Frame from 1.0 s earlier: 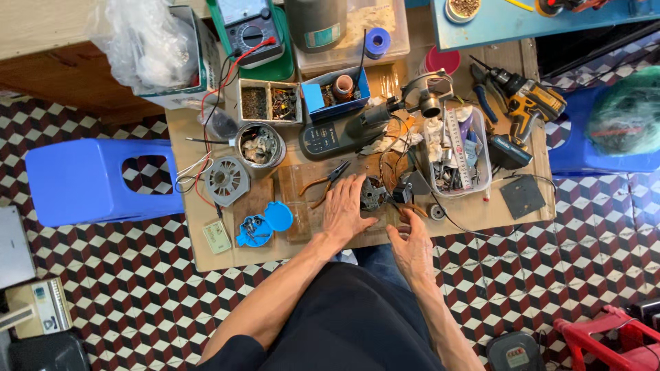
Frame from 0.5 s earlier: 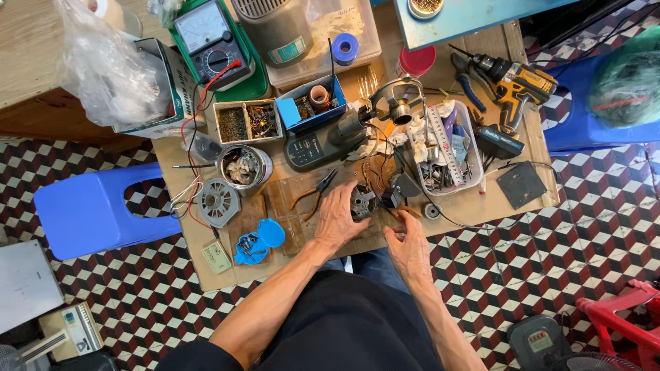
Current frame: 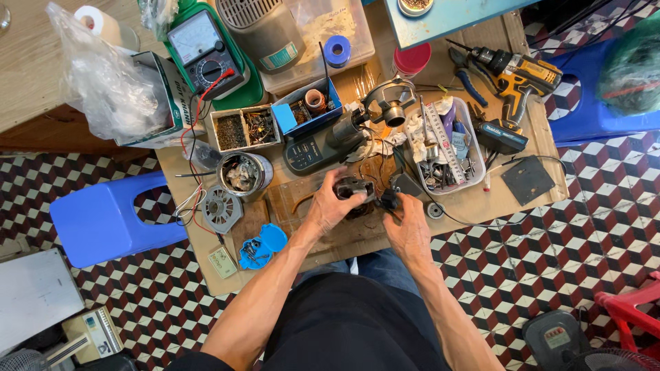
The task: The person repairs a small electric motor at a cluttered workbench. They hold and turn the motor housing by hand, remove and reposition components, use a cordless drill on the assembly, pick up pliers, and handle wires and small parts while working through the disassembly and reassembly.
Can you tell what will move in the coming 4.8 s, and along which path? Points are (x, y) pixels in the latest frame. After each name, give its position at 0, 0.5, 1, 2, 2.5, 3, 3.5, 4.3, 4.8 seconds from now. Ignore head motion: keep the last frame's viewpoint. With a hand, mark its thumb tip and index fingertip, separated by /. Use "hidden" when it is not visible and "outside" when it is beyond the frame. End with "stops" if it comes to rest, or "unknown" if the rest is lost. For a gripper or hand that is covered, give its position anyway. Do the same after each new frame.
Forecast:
gray metal motor end cover: (354, 189) (350, 191) (350, 188) (357, 201) (357, 205) (359, 211) (358, 205) (356, 187) (360, 171)
black wired motor capacitor: (391, 200) (393, 198) (418, 172) (409, 178) (410, 184) (407, 188) (414, 182) (393, 158) (390, 163)
left hand: (363, 199)/(345, 169) (358, 202)/(345, 171) (357, 199)/(346, 164) (359, 225)/(354, 175) (357, 228)/(350, 182) (361, 240)/(350, 185) (360, 225)/(351, 184) (359, 211)/(352, 165) (356, 174)/(354, 160)
right hand: (387, 215)/(401, 193) (386, 209)/(395, 184) (405, 180)/(416, 156) (396, 185)/(400, 174) (401, 192)/(398, 183) (404, 190)/(398, 182) (402, 190)/(402, 182) (379, 165)/(382, 157) (397, 156)/(390, 152)

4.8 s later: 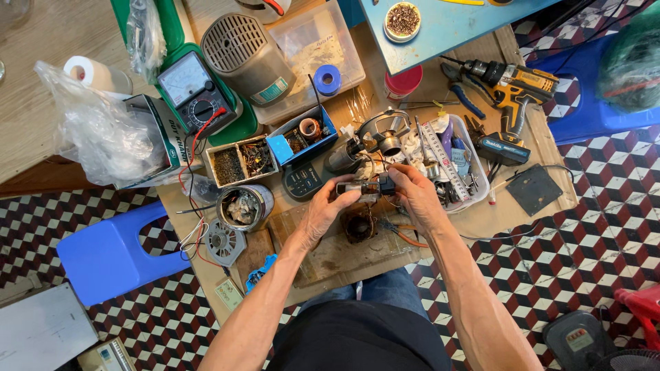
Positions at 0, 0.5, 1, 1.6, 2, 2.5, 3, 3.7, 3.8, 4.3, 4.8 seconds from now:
gray metal motor end cover: (358, 190) (357, 193) (357, 200) (352, 189) (354, 186) (363, 176) (375, 162) (376, 157) (373, 155) (346, 146) (333, 154)
black wired motor capacitor: (387, 183) (378, 180) (374, 180) (375, 183) (372, 181) (380, 175) (393, 162) (393, 157) (390, 154) (364, 141) (350, 150)
motor stator with copper windings: (359, 226) (359, 226) (359, 226) (359, 226) (359, 226) (359, 226) (353, 221) (291, 253) stops
left hand: (354, 195)/(351, 178) (352, 203)/(348, 182) (363, 226)/(350, 181) (331, 187)/(345, 186) (341, 186)/(343, 183) (334, 185)/(328, 175) (395, 220)/(345, 200) (378, 237)/(338, 207) (379, 228)/(337, 202) (340, 211)/(312, 198) (353, 222)/(312, 220)
right hand: (394, 171)/(387, 167) (389, 175)/(384, 168) (386, 182)/(384, 174) (392, 190)/(386, 181) (381, 203)/(389, 172) (386, 183)/(386, 170) (394, 172)/(400, 162) (393, 168)/(403, 155) (389, 166)/(399, 154) (364, 155)/(369, 146) (352, 163)/(355, 152)

